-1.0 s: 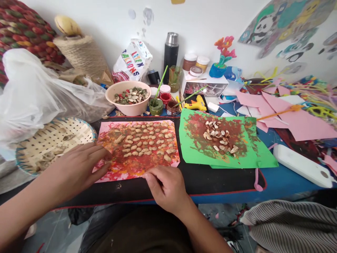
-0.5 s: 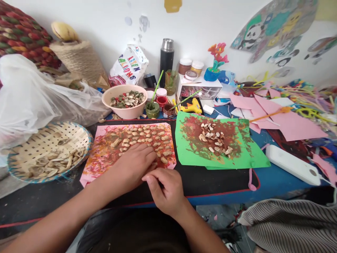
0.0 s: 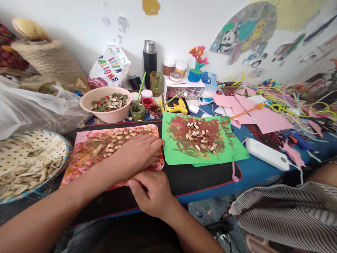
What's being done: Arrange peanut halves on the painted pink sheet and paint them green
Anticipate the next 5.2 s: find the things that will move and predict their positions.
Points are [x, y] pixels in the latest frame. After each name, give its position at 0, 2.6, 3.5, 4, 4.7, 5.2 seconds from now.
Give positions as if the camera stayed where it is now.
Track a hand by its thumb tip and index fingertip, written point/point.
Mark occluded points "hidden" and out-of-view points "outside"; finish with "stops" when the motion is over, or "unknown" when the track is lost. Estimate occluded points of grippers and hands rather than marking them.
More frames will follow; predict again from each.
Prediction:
woven basket with blue rim: [29, 164] hidden [51, 136] outside [68, 85] [68, 85]
pile of loose peanut shell halves: [25, 179] hidden [83, 161] stops

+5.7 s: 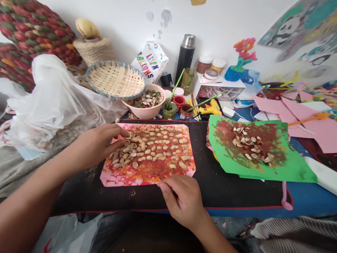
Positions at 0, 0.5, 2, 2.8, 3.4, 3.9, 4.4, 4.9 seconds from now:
left hand: [127, 141]/[127, 141] [134, 144]/[135, 145] [145, 129]/[146, 129] [142, 129]/[144, 130] [144, 129]/[146, 130] [138, 127]/[138, 129] [136, 130]/[137, 130] [138, 130]/[138, 131]
right hand: [161, 183]/[158, 192] [159, 180]/[156, 190] [196, 148]/[190, 161] [193, 150]/[189, 163] [192, 150]/[188, 161] [191, 150]/[188, 162] stops

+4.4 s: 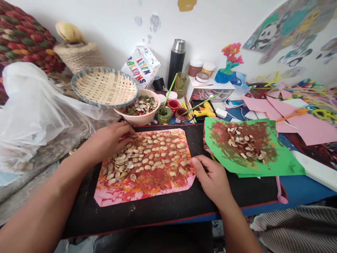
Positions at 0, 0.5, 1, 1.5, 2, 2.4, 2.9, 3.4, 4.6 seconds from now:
left hand: [132, 138]/[133, 138] [133, 139]/[134, 139] [136, 151]/[133, 153] [139, 143]/[133, 145] [141, 140]/[139, 142] [140, 145]/[139, 146] [139, 145]/[137, 147] [140, 147]/[138, 150] [139, 148]/[140, 151]

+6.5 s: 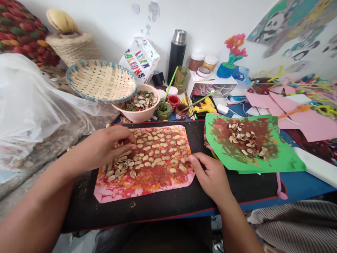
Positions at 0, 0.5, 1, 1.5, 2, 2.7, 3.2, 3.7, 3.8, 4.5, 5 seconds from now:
left hand: [135, 147]/[132, 149] [132, 162]/[128, 165] [123, 129]/[121, 133] [128, 138]/[126, 137] [124, 140]/[121, 136] [123, 136]/[120, 136] [128, 137]/[128, 139] [128, 135]/[127, 137] [128, 136]/[127, 137] [131, 139]/[129, 141] [134, 142]/[133, 143]

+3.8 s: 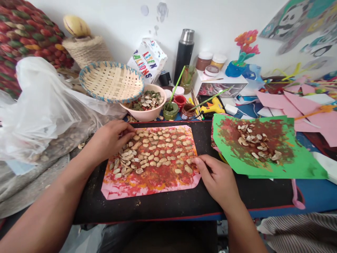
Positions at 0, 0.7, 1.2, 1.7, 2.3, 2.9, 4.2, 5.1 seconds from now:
left hand: [134, 134]/[133, 136] [137, 138]/[135, 139] [140, 140]/[139, 142] [131, 136]/[129, 137] [134, 137]/[131, 138] [101, 135]/[105, 132] [118, 134]/[118, 136] [122, 144]/[120, 146]

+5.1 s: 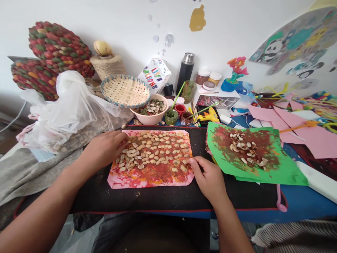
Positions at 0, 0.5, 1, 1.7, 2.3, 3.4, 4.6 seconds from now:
left hand: [128, 143]/[125, 145] [129, 143]/[131, 143] [133, 142]/[133, 144] [132, 142]/[135, 144] [133, 140]/[133, 141] [131, 151]/[134, 150] [153, 167]/[151, 169]

